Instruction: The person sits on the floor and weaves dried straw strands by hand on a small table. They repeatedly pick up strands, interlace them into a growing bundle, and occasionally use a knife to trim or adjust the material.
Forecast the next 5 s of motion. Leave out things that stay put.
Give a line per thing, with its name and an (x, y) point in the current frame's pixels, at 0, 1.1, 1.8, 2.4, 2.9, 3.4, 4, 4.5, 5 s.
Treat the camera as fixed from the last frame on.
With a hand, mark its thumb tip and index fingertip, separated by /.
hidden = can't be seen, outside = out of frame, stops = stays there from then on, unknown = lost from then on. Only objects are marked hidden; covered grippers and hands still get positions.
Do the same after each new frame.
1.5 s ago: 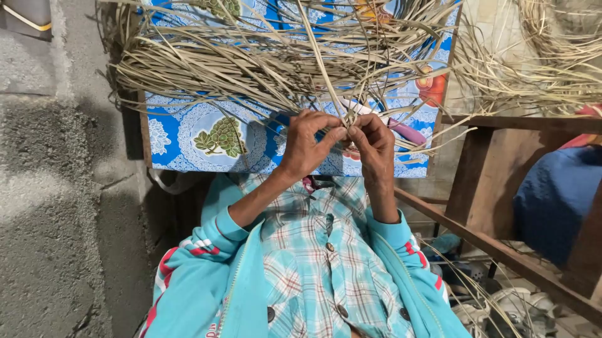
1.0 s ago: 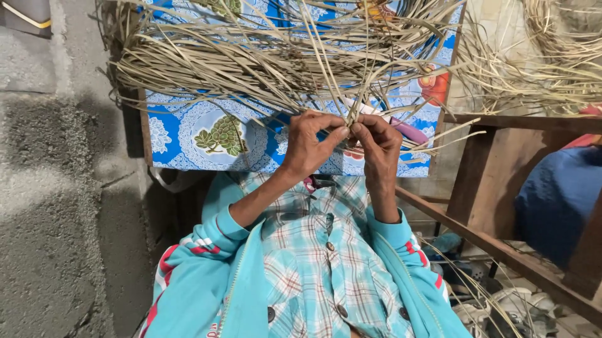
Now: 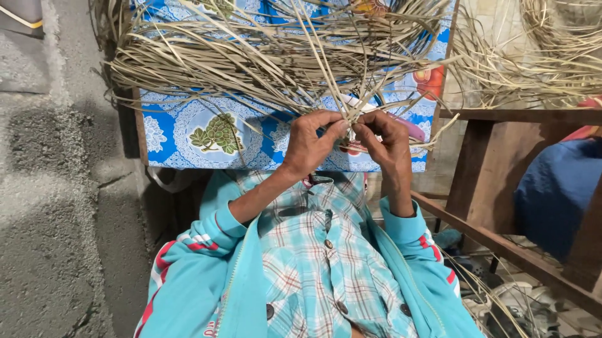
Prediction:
knotted bundle of straw strands: (352, 118) (353, 120) (352, 117) (358, 120) (360, 124) (359, 128) (355, 118) stops
left hand: (347, 121)/(348, 125) (354, 124)/(350, 125) (347, 113)/(347, 120) (357, 118)/(354, 126) (360, 123)/(358, 134) (354, 125)/(351, 128) (351, 119)/(350, 125) (360, 121)/(358, 125) (359, 125)/(360, 127)
right hand: (354, 125)/(355, 131) (353, 132)/(360, 138) (364, 149)/(373, 131) (365, 146)/(371, 126) (364, 133)/(366, 131) (358, 142)/(360, 150) (355, 141)/(370, 107) (359, 121)/(362, 118) (358, 118)/(364, 116)

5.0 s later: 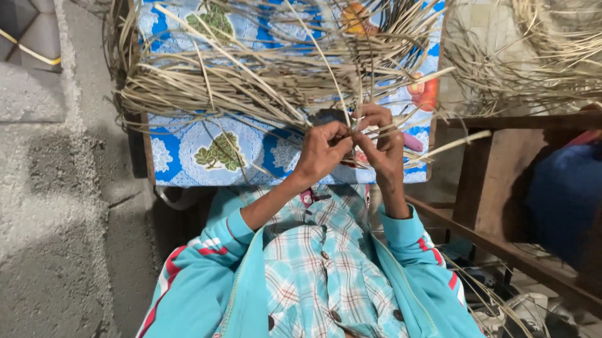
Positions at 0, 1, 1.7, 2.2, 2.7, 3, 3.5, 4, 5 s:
knotted bundle of straw strands: (353, 132) (353, 132) (350, 142) (354, 146) (354, 150) (356, 150) (361, 153) (360, 152) (385, 152)
left hand: (354, 139)/(355, 141) (349, 140)/(351, 145) (354, 150)/(354, 153) (352, 147)/(352, 145) (351, 151)/(355, 145) (353, 152)/(358, 146) (357, 156)/(360, 147) (345, 151)/(347, 141) (382, 164)/(395, 103)
right hand: (351, 133)/(357, 131) (349, 130)/(354, 131) (346, 142)/(345, 116) (342, 156)/(342, 137) (340, 159)/(343, 138) (344, 157)/(347, 139) (345, 158)/(349, 140) (349, 153)/(350, 143) (370, 145)/(373, 144)

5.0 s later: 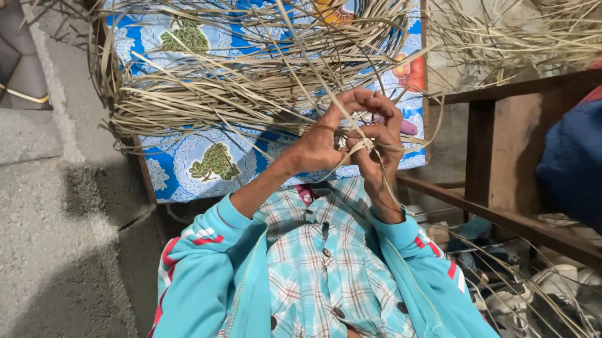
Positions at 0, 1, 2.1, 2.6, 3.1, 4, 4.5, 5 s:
knotted bundle of straw strands: (366, 143) (374, 131) (340, 123) (338, 128) (338, 135) (344, 134) stops
left hand: (366, 155)/(369, 92) (369, 136)/(371, 145) (331, 123)/(341, 140) (329, 130)/(329, 152) (335, 135)/(342, 146) (337, 142)/(340, 145) (360, 153)/(345, 136) (354, 141)/(349, 132)
right hand: (348, 138)/(351, 137) (361, 130)/(361, 127) (351, 124)/(349, 116) (353, 121)/(351, 121) (346, 137)/(347, 133) (416, 90)/(399, 125) (418, 89)/(392, 112) (419, 90)/(393, 116)

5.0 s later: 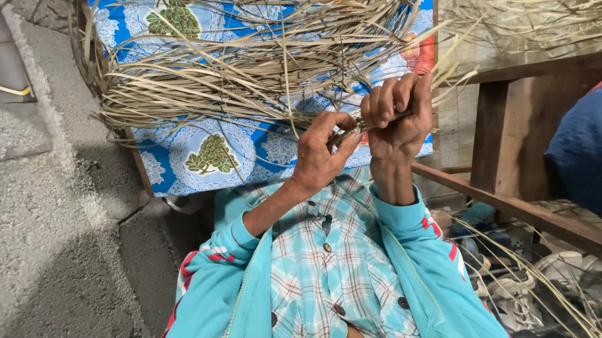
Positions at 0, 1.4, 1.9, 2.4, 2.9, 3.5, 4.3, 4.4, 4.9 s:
knotted bundle of straw strands: (352, 130) (350, 137) (351, 140) (357, 139) (361, 139) (368, 139) (365, 141) (363, 139) (359, 135)
left hand: (358, 134)/(353, 123) (344, 133)/(346, 136) (345, 144)/(346, 142) (348, 137)/(349, 136) (353, 138)/(356, 137) (364, 145)/(363, 139) (357, 141)/(358, 147) (357, 140)/(358, 146) (354, 139)/(352, 145)
right hand: (432, 78)/(402, 107) (359, 134)/(360, 131) (360, 177)/(363, 106) (421, 111)/(406, 114) (433, 106)/(413, 122) (445, 109)/(424, 123) (428, 92)/(418, 104) (432, 90)/(413, 98) (362, 134)/(367, 129)

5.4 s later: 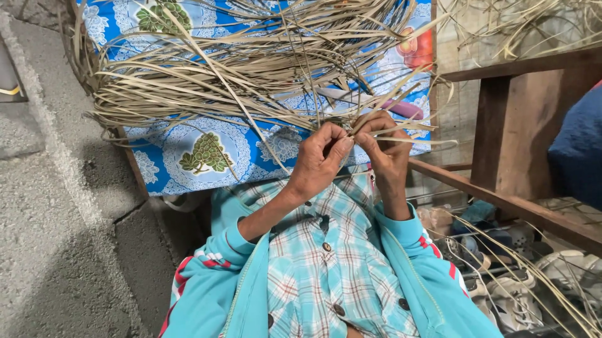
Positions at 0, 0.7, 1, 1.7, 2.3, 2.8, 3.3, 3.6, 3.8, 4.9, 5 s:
knotted bundle of straw strands: (354, 135) (354, 139) (342, 136) (339, 146) (367, 147) (300, 136) (280, 129) (282, 128) (283, 128) (320, 142) (320, 142)
left hand: (349, 138)/(347, 147) (349, 140)/(345, 149) (339, 133)/(336, 144) (320, 134)/(314, 147) (180, 104)/(178, 114) (265, 136)/(256, 129) (275, 135)/(274, 133) (277, 134)/(274, 134) (281, 135)/(275, 134) (313, 115)/(314, 116) (323, 112)/(323, 113)
right hand: (356, 132)/(357, 136) (363, 125)/(361, 130) (363, 165)/(375, 164) (358, 153)/(355, 162) (386, 147)/(384, 158) (305, 142)/(306, 156) (295, 147)/(282, 137) (302, 149)/(284, 139) (301, 149)/(283, 138) (378, 104)/(382, 105) (379, 114)/(384, 110)

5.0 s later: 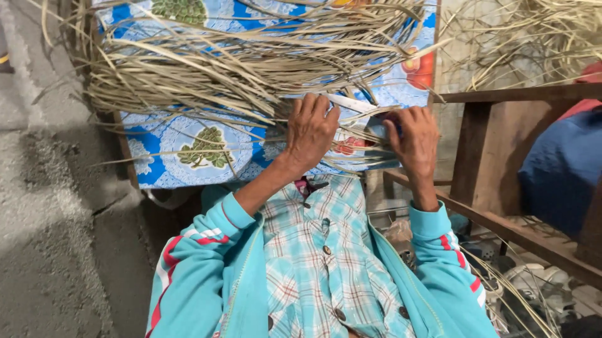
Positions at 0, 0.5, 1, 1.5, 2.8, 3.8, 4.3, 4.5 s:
knife with purple handle: (374, 110) (373, 108) (378, 109) (413, 111) (371, 117) (366, 95) stops
single straw strand: hidden hidden hidden hidden hidden (356, 87) (358, 90) (348, 105)
left hand: (331, 114)/(333, 115) (337, 109)/(337, 111) (331, 90)/(337, 92) (332, 88)/(338, 92) (318, 57)/(320, 63) (339, 101)/(335, 97) (324, 107)/(322, 107) (338, 113)/(339, 117)
right hand: (385, 122)/(389, 118) (382, 120)/(388, 110) (388, 122)/(391, 95) (413, 124)/(415, 111) (371, 126)/(383, 143) (379, 77)/(378, 87) (406, 74)/(395, 83) (358, 107)/(355, 106)

